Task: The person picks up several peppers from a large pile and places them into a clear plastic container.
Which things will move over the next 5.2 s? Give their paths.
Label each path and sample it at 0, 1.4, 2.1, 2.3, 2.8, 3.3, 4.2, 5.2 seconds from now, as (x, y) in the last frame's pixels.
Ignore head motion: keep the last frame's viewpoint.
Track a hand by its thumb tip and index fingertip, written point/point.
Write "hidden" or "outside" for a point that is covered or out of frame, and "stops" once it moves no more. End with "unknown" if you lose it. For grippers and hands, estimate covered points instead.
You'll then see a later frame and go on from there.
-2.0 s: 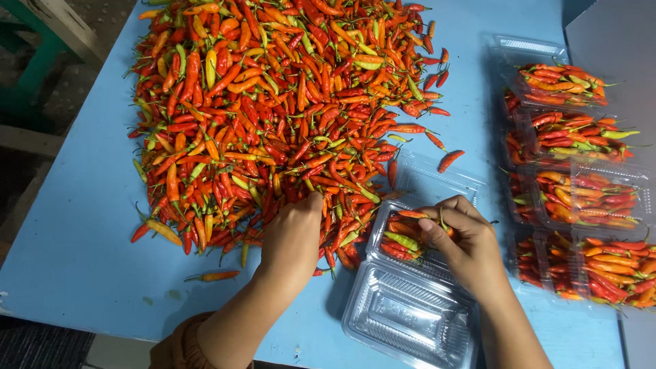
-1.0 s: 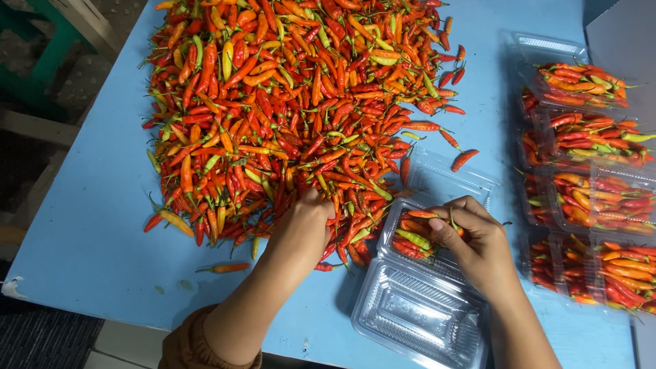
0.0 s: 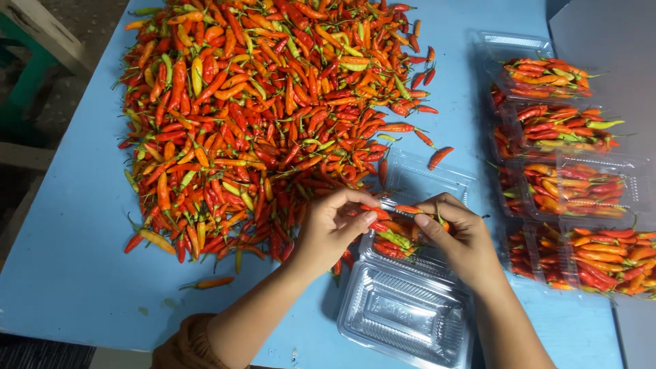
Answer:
small bunch of orange chili peppers: (425, 215) (451, 205) (424, 215) (423, 215) (431, 212) (432, 211) (423, 222) (430, 223)
red chili pepper: (376, 213) (405, 213) hidden hidden hidden hidden hidden hidden
left hand: (373, 216)/(375, 205) (401, 224)/(400, 222) (396, 226)/(398, 225) (402, 232)/(403, 224) (400, 221)/(402, 213) (393, 225)/(403, 228) (420, 254)/(419, 238) (418, 248)/(418, 233)
right hand: (416, 216)/(408, 216) (443, 203)/(436, 208) (416, 213)/(408, 207) (419, 216)/(409, 218) (425, 213)/(420, 223) (429, 213)/(421, 210) (431, 227)/(425, 221) (450, 220)/(450, 210)

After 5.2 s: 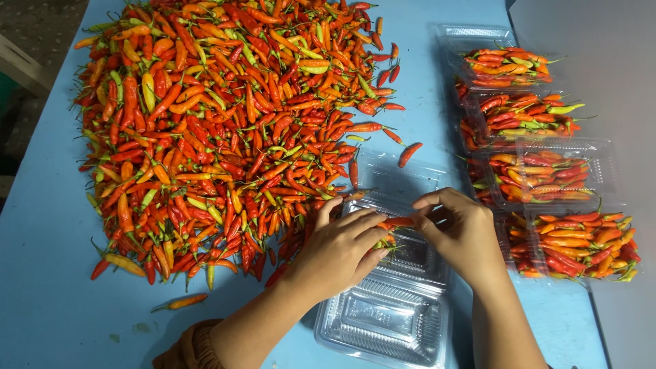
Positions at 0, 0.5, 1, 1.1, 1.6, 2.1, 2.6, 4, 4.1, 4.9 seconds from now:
small bunch of orange chili peppers: (400, 222) (398, 229) (399, 236) (399, 236) (396, 235) (392, 235) (361, 242) (327, 251) stops
left hand: (387, 249)/(388, 234) (374, 233)/(372, 232) (374, 234)/(375, 229) (378, 237)/(381, 232) (378, 239)/(384, 229) (392, 252)/(392, 242) (310, 217)/(319, 188) (240, 198)/(239, 180) (234, 198)/(233, 180) (207, 192)/(210, 179)
right hand: (418, 218)/(418, 208) (423, 242)/(419, 236) (416, 249)/(411, 237) (419, 249)/(412, 237) (413, 246)/(407, 232) (407, 245)/(399, 234) (388, 231)/(382, 224) (265, 264)/(257, 269) (268, 257)/(254, 267) (244, 255)/(240, 258)

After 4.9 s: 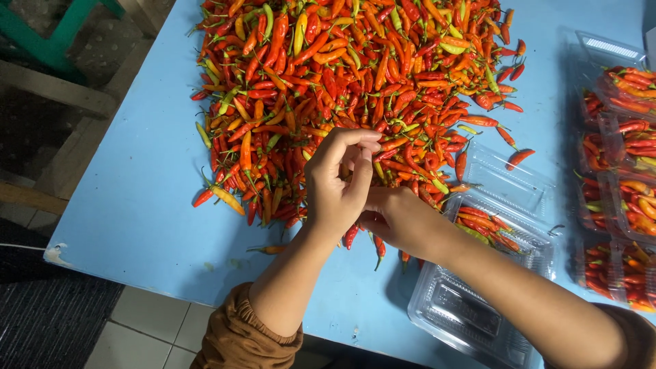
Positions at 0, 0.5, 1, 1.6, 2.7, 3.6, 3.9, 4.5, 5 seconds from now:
handful of red chili peppers: hidden hidden hidden (379, 251) (501, 217) (528, 269) (522, 253) (510, 246) (495, 241)
yellow-orange chili pepper: hidden hidden hidden hidden (489, 191) (511, 264) (489, 248) hidden hidden
left hand: (365, 149)/(379, 137) (365, 149)/(378, 139) (362, 149)/(376, 140) (361, 150)/(374, 142) (424, 184)/(461, 175) (507, 223)/(543, 244) (504, 224)/(534, 240) (514, 253)/(522, 232) (507, 251)/(511, 240)
right hand: (356, 219)/(351, 221) (333, 260)/(345, 209) (348, 235)/(350, 212) (352, 217)/(352, 213) (514, 205)/(503, 191) (534, 253)/(522, 253) (562, 250)/(525, 235) (531, 247)/(531, 223) (527, 255)/(530, 243)

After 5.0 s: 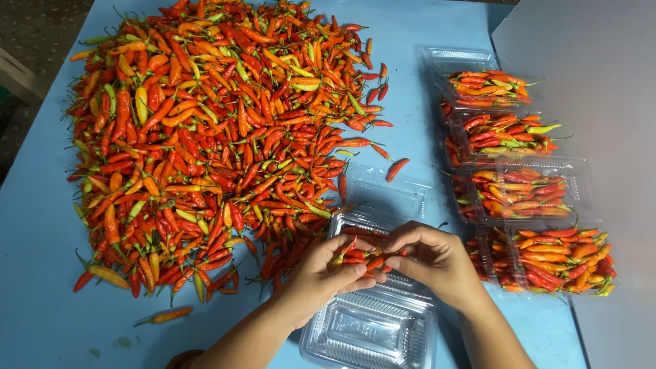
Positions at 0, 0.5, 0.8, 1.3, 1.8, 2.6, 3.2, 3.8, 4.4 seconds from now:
handful of red chili peppers: (359, 257) (337, 234) stops
left hand: (366, 265)/(375, 252) (343, 240)/(346, 227) (343, 238)/(346, 227) (340, 235)/(345, 227) stops
right hand: (389, 263)/(389, 252) (400, 243)/(401, 235) (402, 241)/(401, 235) (404, 250)/(399, 246) (397, 273)/(397, 268) (406, 263)/(401, 258) (413, 262)/(406, 253) (412, 261)/(404, 251) (416, 283)/(400, 279)

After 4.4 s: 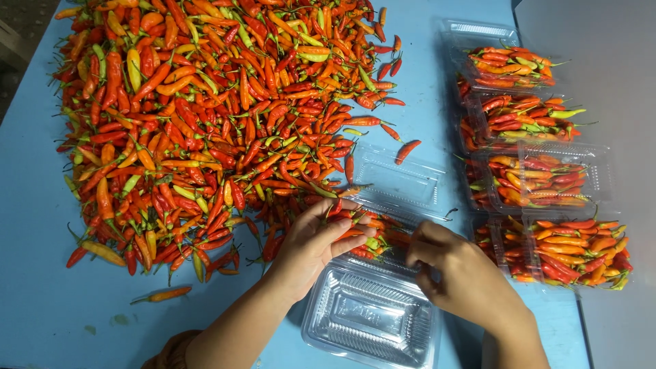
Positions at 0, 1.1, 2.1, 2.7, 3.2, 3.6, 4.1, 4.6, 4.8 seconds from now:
handful of red chili peppers: (344, 218) (349, 228) (364, 239) (351, 230) (349, 227) (349, 226) (350, 225) (341, 222) (316, 207)
yellow-orange chili pepper: hidden (326, 253) (337, 266) (328, 253) (326, 251) (325, 251) (326, 252) (320, 249) (300, 238)
left hand: (346, 219)/(352, 213) (350, 223)/(362, 214) (362, 243)/(375, 228) (350, 228)/(360, 217) (347, 226)/(355, 212) (347, 225)/(355, 212) (348, 229)/(358, 217) (340, 222)/(349, 211) (313, 206)/(320, 194)
right hand: (425, 274)/(409, 269) (397, 257)/(384, 254) (399, 244)/(396, 243) (425, 261)/(421, 263) (417, 267)/(417, 270) (406, 267)/(413, 262) (405, 265)/(410, 262) (411, 264)/(408, 258) (418, 263)/(413, 263)

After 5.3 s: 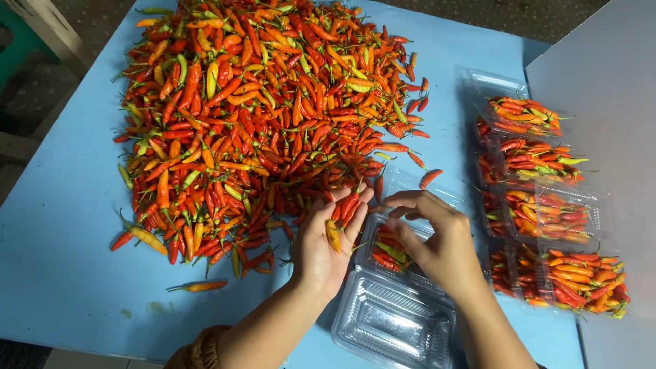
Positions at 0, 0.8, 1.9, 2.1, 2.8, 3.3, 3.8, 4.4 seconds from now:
handful of red chili peppers: (344, 210) (395, 252) (389, 244) (391, 245) (402, 259) (412, 265) (423, 266) (419, 266)
yellow-orange chili pepper: (333, 235) (369, 270) (367, 261) (369, 263) (390, 281) (381, 301) stops
left hand: (333, 201)/(349, 192) (393, 241)/(406, 239) (387, 231)/(405, 229) (387, 231)/(405, 229) (398, 242)/(417, 236) (408, 256)/(423, 243) (410, 264)/(421, 250) (415, 271)/(417, 252)
right hand: (389, 224)/(384, 207) (450, 251)/(448, 247) (432, 276)/(429, 267) (432, 265)/(430, 254) (408, 282)/(403, 255) (414, 279)/(407, 262) (424, 273)/(415, 256) (430, 275)/(417, 257)

